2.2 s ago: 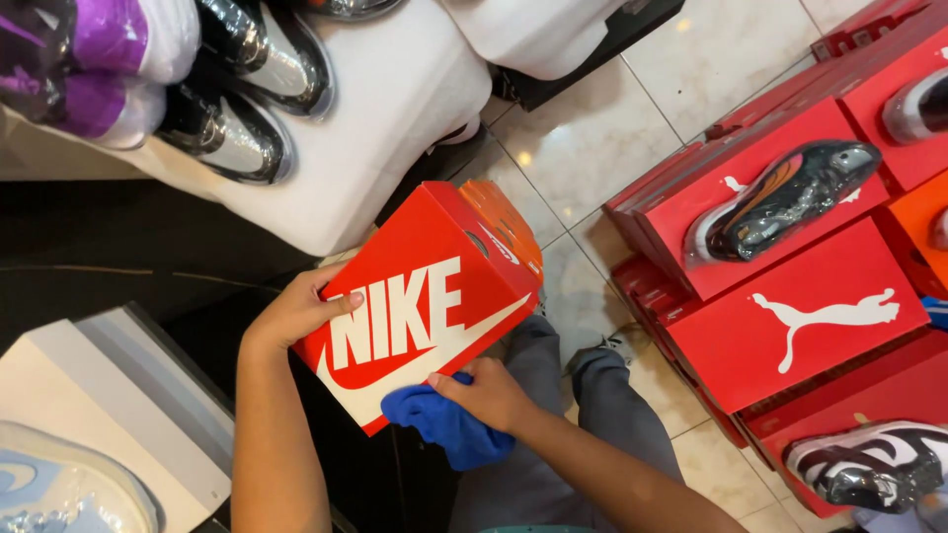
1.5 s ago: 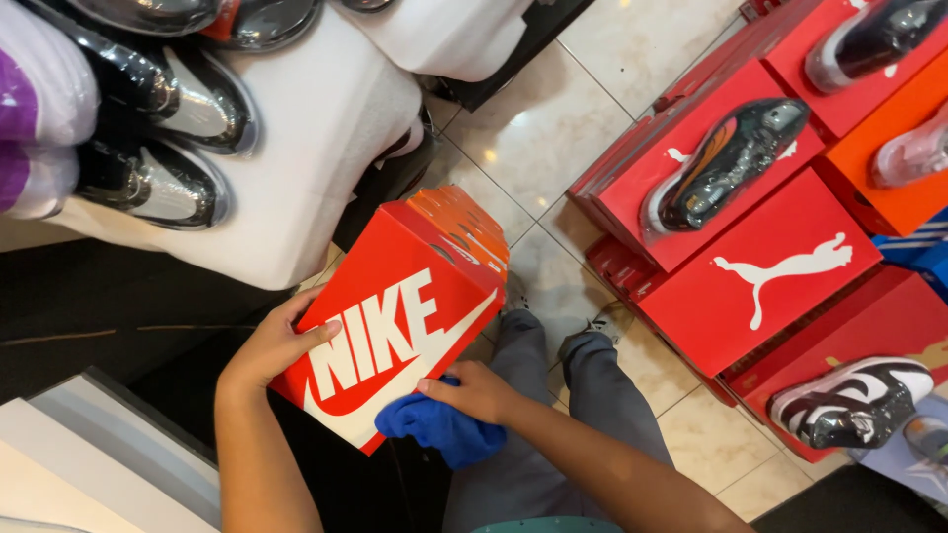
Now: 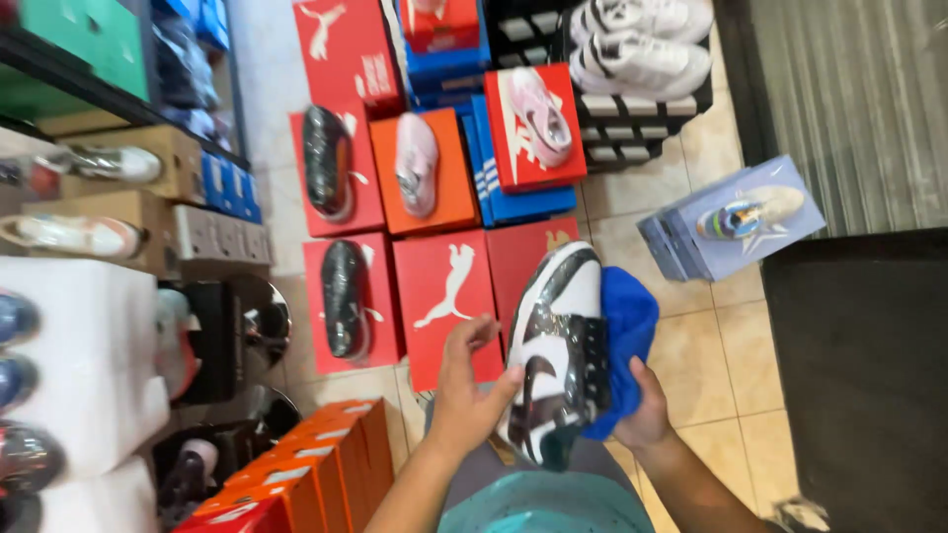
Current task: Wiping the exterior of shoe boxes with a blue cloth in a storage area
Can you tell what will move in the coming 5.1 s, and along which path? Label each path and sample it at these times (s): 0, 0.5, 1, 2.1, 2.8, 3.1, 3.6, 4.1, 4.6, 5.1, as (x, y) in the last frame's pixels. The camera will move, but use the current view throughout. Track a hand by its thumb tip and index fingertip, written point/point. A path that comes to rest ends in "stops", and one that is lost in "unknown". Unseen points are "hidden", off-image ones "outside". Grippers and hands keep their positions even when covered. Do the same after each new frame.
blue cloth: (625, 333) (536, 325) (449, 362) (415, 291) (497, 340) (465, 299) (427, 287) (457, 394) (339, 368) (465, 355)
black and white Nike sneaker: (555, 355) (434, 493) outside outside (336, 434) (423, 532) (386, 456) (314, 457) (402, 526) (303, 434)
left hand: (517, 370)/(486, 321) (419, 434)/(457, 370) (387, 499)/(396, 346) (346, 519)/(362, 350) (222, 444)/(334, 330) (394, 434)/(458, 384) (353, 392)/(397, 326) (250, 383)/(352, 307) (400, 419)/(392, 350) (273, 429)/(264, 310)
right hand: (633, 359)/(594, 336) (530, 349)/(518, 303) (428, 436)/(448, 379) (415, 391)/(428, 313) (513, 354)/(477, 317) (458, 342)/(447, 245) (419, 367)/(412, 262) (459, 433)/(451, 342) (357, 477)/(298, 419) (440, 421)/(445, 366)

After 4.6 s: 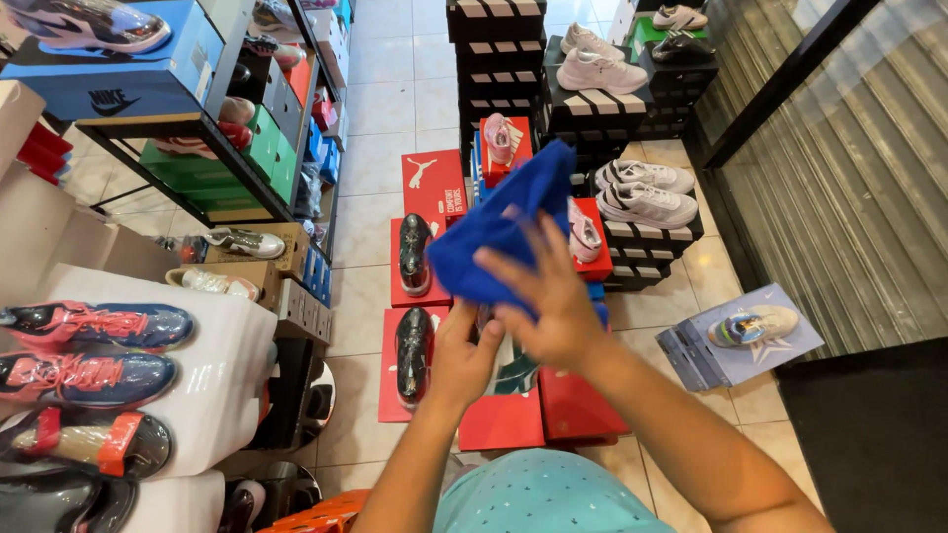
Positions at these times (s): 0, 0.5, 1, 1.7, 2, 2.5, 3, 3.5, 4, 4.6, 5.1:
blue cloth: (501, 230) (536, 304) (588, 372) (595, 378) (593, 300) (551, 238) (587, 258) (614, 335) (607, 316) (561, 387) (411, 336)
black and white Nike sneaker: (511, 348) (477, 263) (530, 309) (562, 288) (543, 319) (529, 355) (537, 334) (558, 294) (556, 304) (456, 308) (462, 450)
left hand: (498, 324)/(492, 289) (451, 275)/(433, 241) (506, 306)/(522, 270) (518, 325)/(500, 252) (510, 323)/(521, 286) (518, 358)/(505, 308) (539, 361)/(510, 301) (511, 327)/(496, 267) (536, 340)/(509, 284) (450, 337)/(438, 305) (433, 437)/(424, 400)
right hand: (492, 307)/(476, 254) (515, 355)/(523, 311) (568, 300)/(552, 286) (610, 304)/(591, 273) (587, 323)/(588, 283) (549, 290)/(547, 240) (593, 288)/(587, 246) (599, 315)/(619, 276) (599, 278)/(575, 257) (570, 363)/(556, 324) (453, 381)/(413, 341)

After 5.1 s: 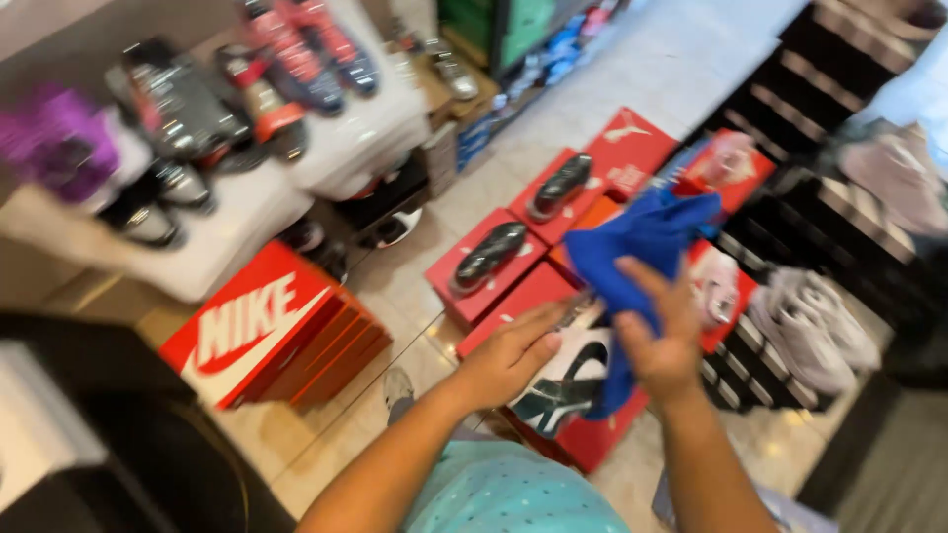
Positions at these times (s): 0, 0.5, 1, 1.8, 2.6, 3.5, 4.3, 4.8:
blue cloth: (630, 259) (487, 336) (342, 305) (422, 318) (438, 324) (377, 350) (436, 382) (538, 449)
red Nike shoe box: (249, 326) (249, 326) (249, 326) (298, 338) (325, 337) (327, 334) (273, 319) (273, 319)
black and white Nike sneaker: (570, 370) (450, 316) (329, 347) (338, 347) (348, 344) (329, 341) (275, 343) (232, 326)
left hand: (562, 339)/(575, 310) (326, 316)/(354, 300) (302, 389)/(246, 372) (303, 392)/(253, 379) (308, 390)/(258, 373) (268, 381)/(229, 347) (236, 335)/(240, 330) (532, 443)/(540, 422)
right hand: (622, 322)/(624, 264) (474, 280)/(485, 271) (310, 288)/(315, 266) (376, 307)/(375, 293) (395, 306)/(395, 290) (338, 342)/(338, 298) (430, 361)/(415, 351) (573, 420)/(548, 401)

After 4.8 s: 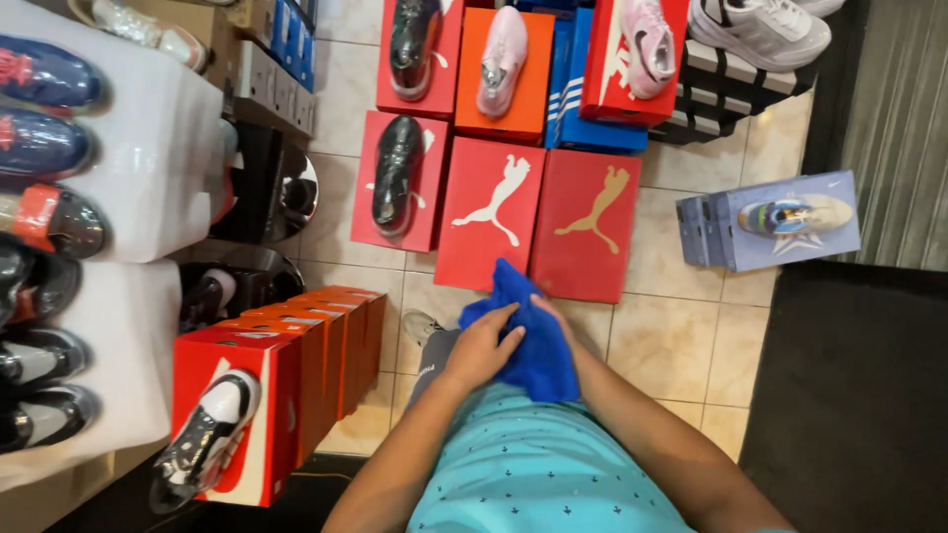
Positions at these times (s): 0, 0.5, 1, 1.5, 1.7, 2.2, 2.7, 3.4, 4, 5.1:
blue cloth: (530, 333) (538, 265) (408, 194) (411, 181) (411, 148) (466, 191) (498, 227) (449, 157) (452, 147) (678, 190)
black plastic-wrapped Puma shoe: (396, 175) (396, 175) (380, 153) (397, 150) (400, 139) (443, 175) (486, 201) (492, 210) stops
red Puma shoe box: (400, 182) (400, 182) (400, 182) (400, 182) (400, 182) (400, 182) (400, 182) (401, 176) (396, 173) (598, 221)
left hand: (522, 331)/(519, 304) (408, 225)/(397, 212) (390, 172)/(363, 158) (386, 156)/(386, 145) (382, 146)/(387, 142) (441, 167)/(436, 164) (478, 196)/(466, 195) (346, 192)/(368, 223) (361, 206)/(350, 222) (545, 277)/(531, 278)
right hand: (539, 289)/(509, 285) (547, 229)/(533, 234) (419, 174)/(430, 165) (420, 132)/(425, 139) (415, 103)/(409, 122) (471, 161)/(473, 162) (508, 200)/(521, 197) (433, 145)/(440, 121) (435, 133)/(442, 118) (676, 171)/(682, 144)

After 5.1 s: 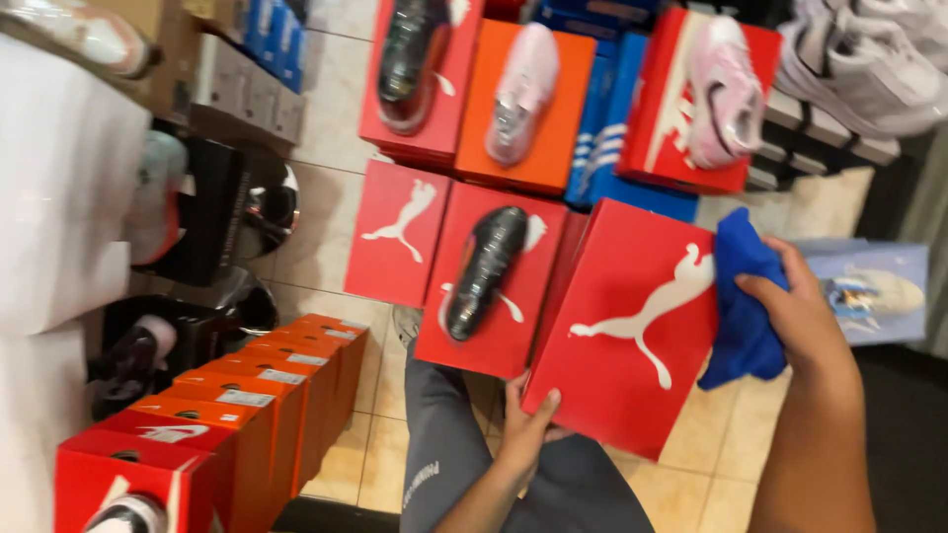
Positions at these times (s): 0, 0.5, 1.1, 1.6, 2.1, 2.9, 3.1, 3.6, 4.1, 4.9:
blue cloth: (744, 303) (794, 301) (721, 255) (670, 263) (635, 296) (591, 238) (562, 378) (595, 304) (626, 256) (659, 265)
red Puma shoe box: (630, 326) (665, 321) (658, 318) (654, 316) (646, 332) (624, 330) (639, 316) (630, 330) (621, 350) (619, 333)
left hand: (554, 392)/(536, 375) (615, 380)/(576, 347) (613, 307)/(605, 279) (609, 316)/(597, 290) (622, 355)/(619, 348) (631, 372)/(629, 347) (619, 383)/(623, 356) (636, 378)/(635, 353) (623, 375)/(626, 349) (574, 344)/(555, 351)
right hand: (745, 279)/(756, 238) (805, 317)/(835, 265) (674, 274)/(682, 239) (627, 293)/(628, 251) (644, 349)/(614, 325) (555, 267)/(565, 251) (538, 417)/(538, 400) (566, 329)/(557, 316) (633, 282)/(618, 267) (647, 299)/(638, 251)

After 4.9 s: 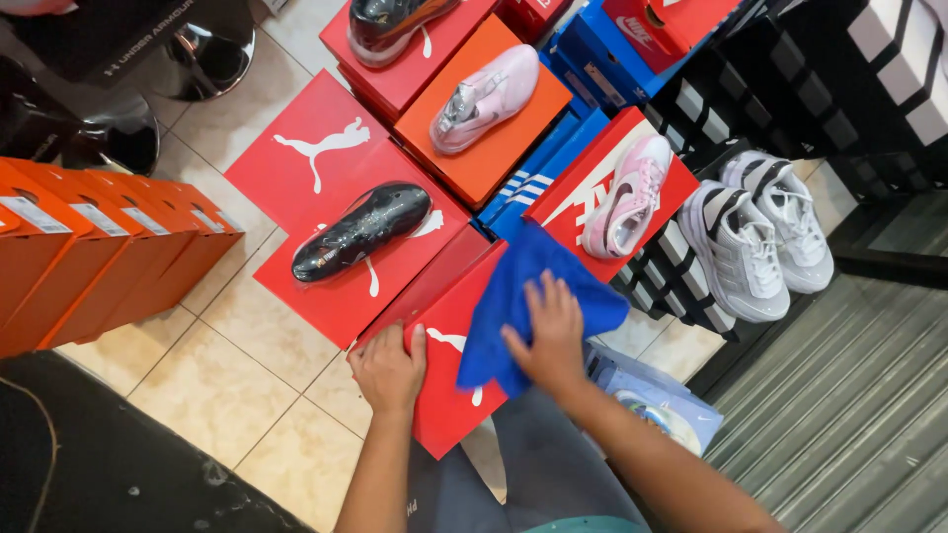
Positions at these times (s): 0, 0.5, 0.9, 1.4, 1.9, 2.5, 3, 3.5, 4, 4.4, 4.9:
blue cloth: (533, 308) (554, 333) (438, 444) (444, 414) (413, 456) (348, 485) (313, 427) (337, 440) (331, 405) (406, 449) (613, 497)
red Puma shoe box: (467, 348) (461, 347) (481, 339) (478, 328) (477, 334) (423, 388) (412, 378) (415, 379) (437, 362) (498, 396) (534, 453)
left hand: (422, 329)/(402, 326) (415, 327)/(394, 328) (415, 319)/(404, 297) (412, 307)/(404, 292) (412, 318)/(402, 302) (348, 491)/(323, 466) (311, 423)/(324, 401) (324, 422)/(344, 400) (321, 404)/(332, 393) (379, 460)/(390, 438) outside/(655, 504)
right hand: (505, 330)/(526, 284) (563, 322)/(566, 318) (480, 391)/(460, 374) (469, 407)/(450, 392) (438, 446)/(442, 420) (373, 527)/(360, 489) (407, 419)/(395, 346) (412, 419)/(400, 345) (437, 390)/(432, 341) (578, 377)/(620, 350) outside/(660, 511)

